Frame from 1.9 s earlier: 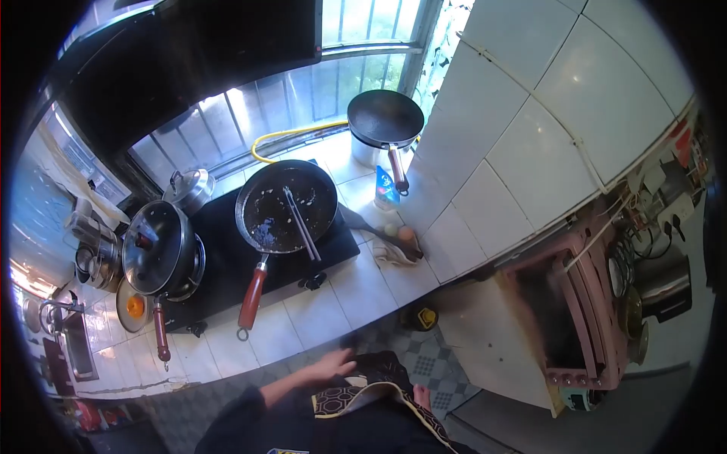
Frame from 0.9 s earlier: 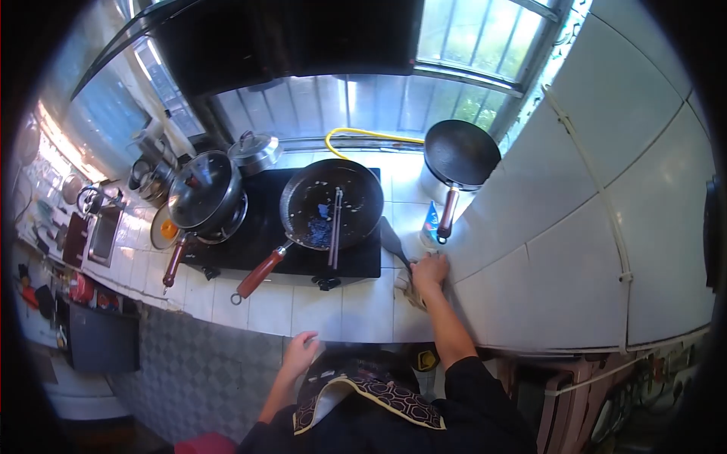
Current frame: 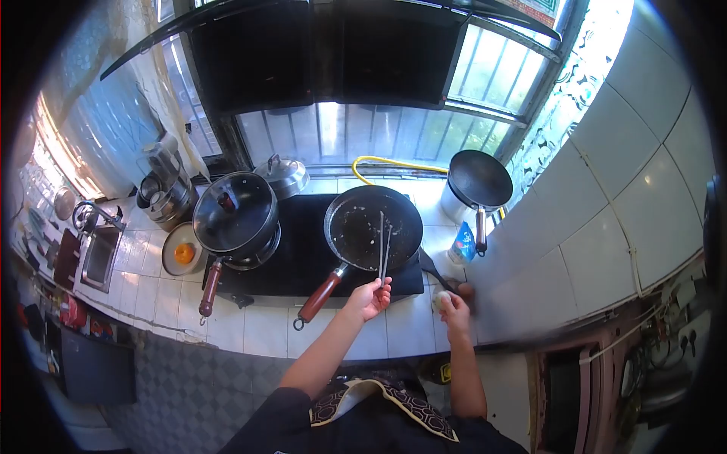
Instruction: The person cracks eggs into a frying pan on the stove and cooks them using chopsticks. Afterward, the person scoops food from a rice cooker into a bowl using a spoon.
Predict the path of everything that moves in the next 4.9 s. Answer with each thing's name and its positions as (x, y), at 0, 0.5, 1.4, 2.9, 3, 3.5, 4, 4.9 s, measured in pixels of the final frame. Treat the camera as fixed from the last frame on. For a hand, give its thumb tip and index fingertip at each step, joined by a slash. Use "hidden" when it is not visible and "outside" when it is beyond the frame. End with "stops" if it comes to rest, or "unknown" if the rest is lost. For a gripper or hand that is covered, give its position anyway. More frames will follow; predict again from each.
pair of dark chopsticks: (384, 250) (349, 257) (371, 250) (346, 206) (365, 184) (368, 172) (358, 185) (356, 167)
pale green egg: (442, 300) (417, 270) (426, 271) (409, 234) (393, 226) (371, 207) (362, 214) (365, 205)
left hand: (378, 277)/(389, 280) (354, 280)/(363, 280) (370, 280)/(382, 283) (354, 238)/(357, 232) (366, 228)/(367, 217) (371, 213)/(369, 199) (364, 217)/(361, 201) (357, 208)/(356, 187)
right hand: (442, 296)/(443, 293) (411, 274)/(422, 263) (431, 273)/(426, 263) (412, 236)/(418, 224) (399, 223)/(397, 222) (378, 211)/(371, 203) (368, 221)/(367, 208) (375, 212)/(375, 203)

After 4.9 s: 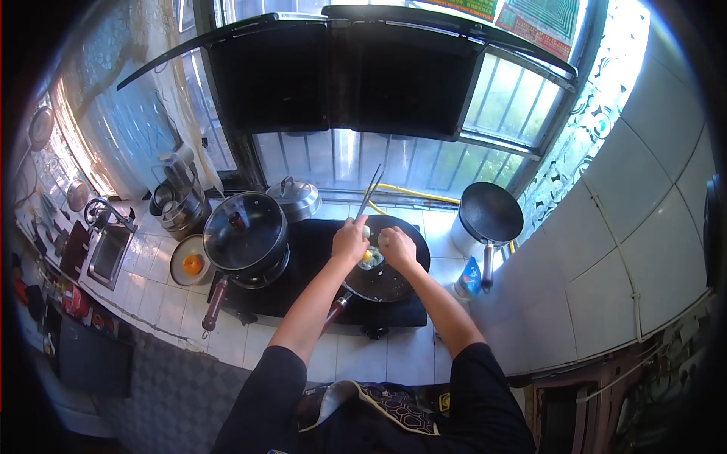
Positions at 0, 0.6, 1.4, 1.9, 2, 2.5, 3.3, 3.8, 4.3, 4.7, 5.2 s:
pair of dark chopsticks: (367, 197) (368, 200) (356, 287) (348, 345) (333, 339) (269, 301) (301, 270) (395, 202) (404, 210) (402, 209) (393, 187)
pale green egg: (374, 236) (375, 237) (423, 328) (436, 349) stops
brown egg: (470, 324) (470, 324) (470, 324) (472, 323) (470, 319) (455, 302) (428, 270) (378, 247) (384, 246) (382, 241) hidden
left hand: (365, 239)/(365, 219) (366, 247)/(364, 224) (412, 333)/(420, 295) (355, 382)/(361, 383) (348, 380)/(355, 382) (290, 339)/(301, 344) (320, 307)/(325, 306) (382, 259)/(377, 241) (387, 256)/(378, 242) (378, 246)/(374, 231) (378, 230)/(373, 220)
right hand: (383, 244)/(383, 234) (390, 242)/(392, 232) (418, 340)/(427, 322) (461, 332)/(466, 330) (469, 320)/(470, 317) (465, 321)/(468, 316) (425, 280)/(431, 264) (386, 249)/(381, 244) (389, 257)/(388, 242) (397, 248)/(391, 240) (407, 238)/(399, 227)

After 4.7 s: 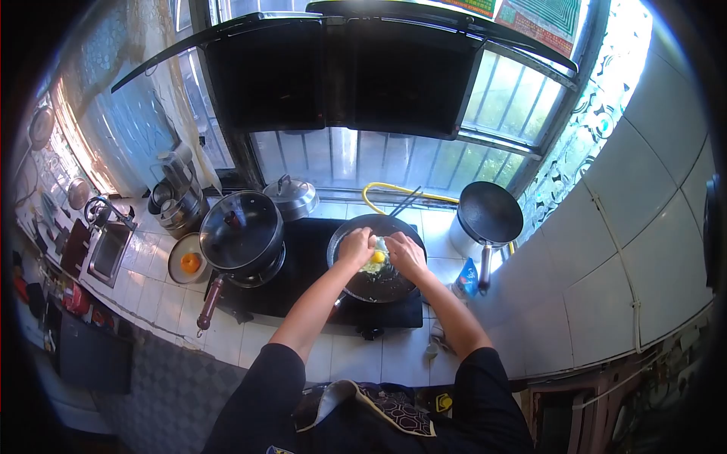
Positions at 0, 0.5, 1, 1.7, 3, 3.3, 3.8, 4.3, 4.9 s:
pair of dark chopsticks: (398, 209) (387, 186) (384, 177) (388, 188) (308, 258) (176, 335) (100, 339) (67, 331) (57, 323)
pale green egg: (432, 351) (432, 351) (432, 351) (432, 351) hidden (224, 391) (115, 362) (78, 332) hidden
brown egg: (377, 241) hidden hidden hidden (293, 330) (164, 384) (89, 366) (62, 329) (52, 301)
left hand: (373, 246)/(369, 231) (372, 230)/(367, 220) (373, 226)/(365, 215) (380, 236)/(370, 226) (334, 320)/(327, 298) (197, 385)/(194, 365) (113, 365)/(111, 358) (76, 337)/(75, 335) (62, 329)/(63, 328)
right hand: (392, 249)/(387, 240) (401, 239)/(393, 227) (403, 227)/(397, 212) (396, 237)/(394, 231) (404, 358)/(417, 345) (221, 396)/(229, 369) (123, 369)/(114, 350) (82, 338)/(79, 328) (63, 308)/(64, 301)

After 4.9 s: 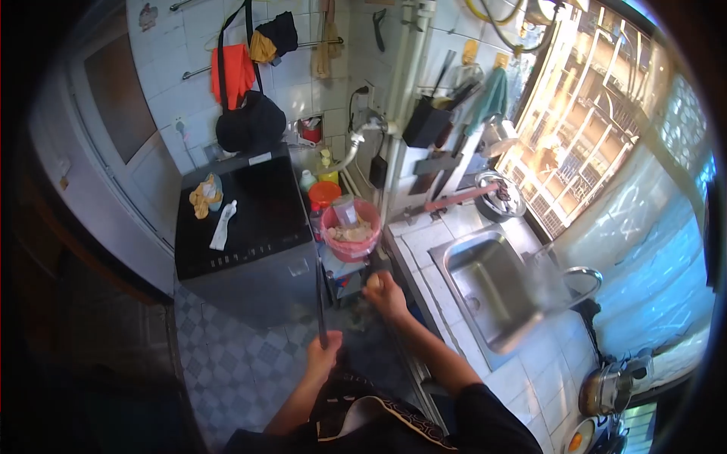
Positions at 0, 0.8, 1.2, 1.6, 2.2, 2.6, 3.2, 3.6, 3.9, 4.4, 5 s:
pair of dark chopsticks: (320, 301) (320, 257) (250, 296) (155, 323) (94, 290) (77, 284) (65, 253) (36, 206) (40, 193) (52, 176) (66, 167)
left hand: (339, 340)/(339, 337) (323, 287)/(333, 288) (263, 333)/(269, 336) (158, 353)/(163, 354) (82, 306)/(84, 311) (70, 320)/(72, 325) (43, 260)/(44, 261) (48, 278)/(49, 282) (45, 254)/(45, 258) (48, 233)/(48, 236) (52, 217)/(52, 219)
right hand: (365, 291)/(377, 277) (380, 348)/(388, 343) (280, 327)/(255, 312) (169, 344)/(150, 332) (93, 304)/(96, 299) (75, 292)/(76, 292) (62, 259)/(65, 257) (34, 211)/(33, 210) (37, 201)/(37, 200) (48, 183)/(49, 183) (63, 172)/(64, 170)

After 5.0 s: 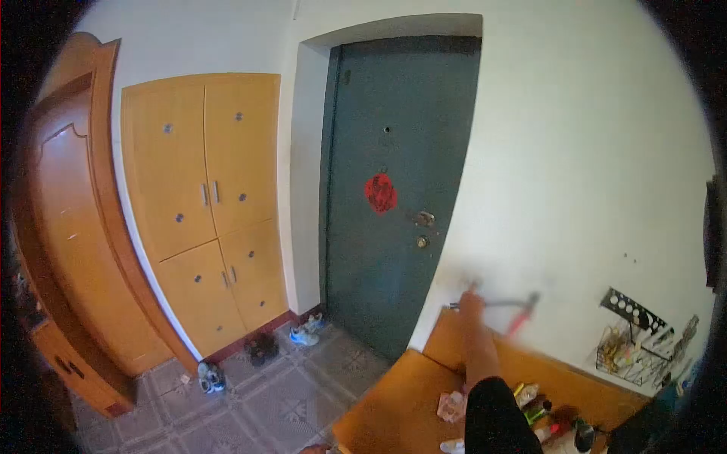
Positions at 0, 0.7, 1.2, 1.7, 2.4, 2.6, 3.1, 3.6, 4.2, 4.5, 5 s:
pair of dark chopsticks: (491, 304) (472, 300) hidden hidden hidden hidden hidden hidden hidden hidden hidden
left hand: outside/(327, 446) (384, 391)/(385, 375) (510, 446)/(520, 423) unknown
right hand: (465, 300)/(469, 295) (446, 296)/(452, 287) (539, 392)/(546, 387) unknown

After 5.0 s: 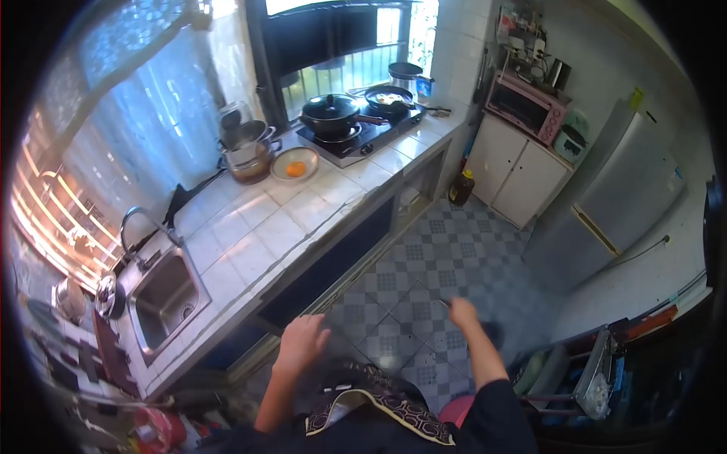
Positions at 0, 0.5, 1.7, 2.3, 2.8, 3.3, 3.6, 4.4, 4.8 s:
pair of dark chopsticks: (457, 309) (464, 205) (438, 87) (418, 83) (411, 84) (411, 82) (402, 84) (405, 88) (410, 89)
left hand: (328, 334)/(323, 319) (393, 185)/(390, 183) (413, 101)/(412, 97) (419, 89)/(416, 87) (413, 97)/(407, 98) (421, 98)/(412, 98) (423, 103)/(408, 106) stops
right hand: (451, 309)/(452, 307) (446, 201)/(450, 200) (445, 84)/(443, 88) (422, 80)/(418, 82) (413, 80)/(410, 83) (412, 79)/(410, 81) (402, 82)/(401, 84) (406, 85)/(404, 87) (410, 85)/(408, 88)

